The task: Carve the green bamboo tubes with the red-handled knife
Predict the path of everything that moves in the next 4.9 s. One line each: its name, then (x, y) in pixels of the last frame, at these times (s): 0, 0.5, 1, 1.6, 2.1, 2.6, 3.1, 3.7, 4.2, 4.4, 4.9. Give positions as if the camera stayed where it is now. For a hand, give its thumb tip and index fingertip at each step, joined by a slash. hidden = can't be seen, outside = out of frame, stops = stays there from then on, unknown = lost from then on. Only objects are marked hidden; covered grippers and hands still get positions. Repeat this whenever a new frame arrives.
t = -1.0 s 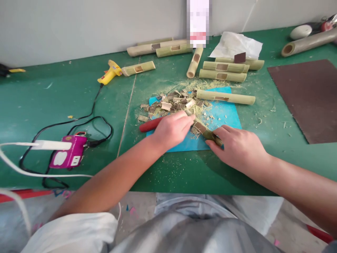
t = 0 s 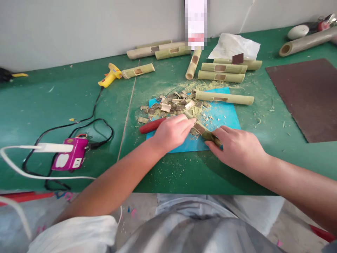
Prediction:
green bamboo tube with a rectangular slot: (204, 131) (204, 131) (203, 131) (204, 132) (204, 132) (204, 132) (204, 133) (204, 131) (207, 124) stops
left hand: (190, 120)/(192, 117) (190, 122)/(192, 118) (188, 119)/(190, 117) (187, 120)/(188, 117) (190, 123)/(192, 121) (188, 122)/(190, 119) (191, 125)/(193, 121) (181, 116)/(184, 112) (181, 113)/(185, 109) (184, 116)/(186, 113) (179, 106)/(181, 108)
right hand: (209, 141)/(219, 141) (209, 142)/(219, 141) (209, 142)/(218, 142) (210, 142)/(217, 141) (210, 141)/(218, 142) (210, 142)/(218, 141) (210, 142)/(217, 141) (211, 141)/(218, 141) (218, 131)/(225, 127) (216, 129)/(218, 124) (218, 127)/(216, 124)

